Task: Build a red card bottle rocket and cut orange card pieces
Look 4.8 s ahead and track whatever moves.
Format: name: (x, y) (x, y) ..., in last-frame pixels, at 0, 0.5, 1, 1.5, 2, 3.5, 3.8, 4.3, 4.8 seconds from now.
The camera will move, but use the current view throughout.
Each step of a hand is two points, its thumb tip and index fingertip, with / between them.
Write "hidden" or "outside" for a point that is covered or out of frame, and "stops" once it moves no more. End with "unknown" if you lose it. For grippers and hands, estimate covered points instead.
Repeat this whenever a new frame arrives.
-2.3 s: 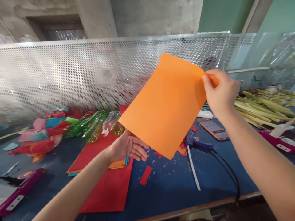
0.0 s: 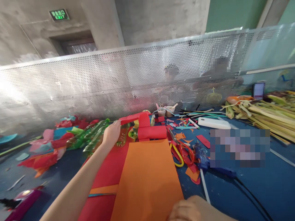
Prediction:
orange card sheet: (148, 181) (148, 183) (152, 175) (152, 174) (153, 173) (153, 176) stops
left hand: (118, 125)/(122, 123) (129, 135)/(133, 132) (148, 199)/(152, 197) (148, 195)/(145, 193) (148, 189)/(149, 193) outside outside outside outside
right hand: outside outside (179, 200)/(176, 189) (181, 195)/(178, 195) (177, 192)/(175, 194) (180, 195)/(186, 200) (179, 194)/(187, 201) (181, 191)/(186, 193) outside

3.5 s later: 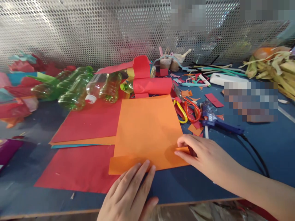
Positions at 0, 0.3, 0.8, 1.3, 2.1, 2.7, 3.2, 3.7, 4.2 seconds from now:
left hand: (150, 194)/(153, 169) (152, 198)/(154, 171) (160, 202)/(158, 170) (160, 202)/(159, 170) (159, 198)/(158, 169) (154, 202)/(153, 172) (121, 208)/(120, 181) unknown
right hand: (177, 147)/(183, 151) (177, 147)/(185, 152) (181, 144)/(185, 146) (169, 189)/(161, 168) (200, 177)/(191, 171) (176, 182)/(166, 172) (181, 182)/(170, 173) (199, 176)/(188, 170) (179, 162)/(172, 147)

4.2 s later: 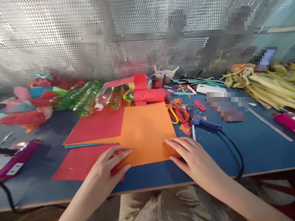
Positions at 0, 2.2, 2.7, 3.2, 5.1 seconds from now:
orange card sheet: (147, 133) (147, 134) (144, 130) (121, 44) (132, 105)
right hand: (172, 154)/(166, 142) (182, 162)/(179, 157) (170, 156)/(165, 148) (179, 96)/(178, 93) (168, 105)/(168, 106)

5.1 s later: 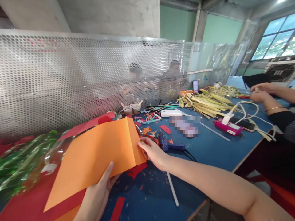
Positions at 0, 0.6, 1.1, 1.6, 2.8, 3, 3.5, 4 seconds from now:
orange card sheet: (97, 157) (94, 156) (92, 159) (92, 154) (104, 146) (91, 145) (63, 147) (76, 151)
yellow and red handled scissors: (148, 139) (141, 146) (140, 147) hidden (146, 141) (144, 141) (122, 185) (124, 181)
left hand: (112, 160)/(106, 151) (107, 163)/(101, 153) (113, 165)/(109, 157) (108, 161)/(107, 151) (114, 163)/(109, 153) (107, 159)/(102, 151) (80, 155)/(75, 148) (92, 158)/(87, 149)
right hand: (137, 143)/(139, 142) (143, 146)/(144, 147) (146, 148)/(144, 143) unknown

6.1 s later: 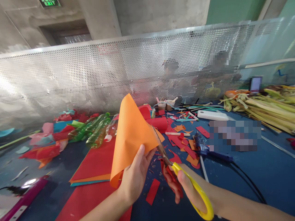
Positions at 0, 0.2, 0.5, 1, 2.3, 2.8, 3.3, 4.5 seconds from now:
orange card sheet: (132, 135) (132, 135) (132, 135) (132, 136) (139, 138) (138, 139) (138, 140) (143, 135)
yellow and red handled scissors: (171, 165) (170, 165) (170, 165) (171, 165) (177, 157) (177, 159) (177, 160) (179, 154)
left hand: (142, 144)/(140, 134) (142, 144)/(140, 134) (142, 144)/(139, 135) (142, 143)/(140, 135) (144, 154)/(143, 147) (146, 156)/(151, 154) (143, 158)/(140, 149) (139, 133)/(141, 136)
right hand: (174, 169)/(173, 187) (173, 170)/(173, 187) (174, 170)/(172, 187) (171, 170)/(174, 188) (186, 155)/(174, 179) (184, 160)/(179, 184) (183, 165)/(182, 181) (182, 165)/(183, 171)

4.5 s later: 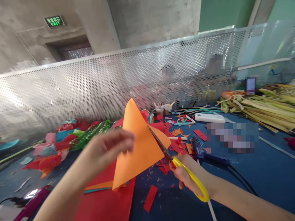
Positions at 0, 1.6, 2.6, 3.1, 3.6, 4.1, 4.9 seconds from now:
orange card sheet: (138, 142) (137, 165) (135, 168) (134, 168) (134, 170) (135, 172) (137, 173)
yellow and red handled scissors: (173, 160) (171, 166) (169, 171) stops
left hand: (133, 141)/(136, 144) (139, 125)/(140, 123) (138, 129)/(139, 127) (136, 128)/(138, 126) (136, 120)/(140, 123) (142, 126)/(145, 132) (141, 124)/(145, 127)
right hand: (174, 170)/(179, 176) (174, 176)/(170, 187) (172, 181)/(178, 192) (173, 182)/(176, 194) (174, 189)/(164, 193) (173, 189)/(155, 174) (172, 185)/(167, 190)

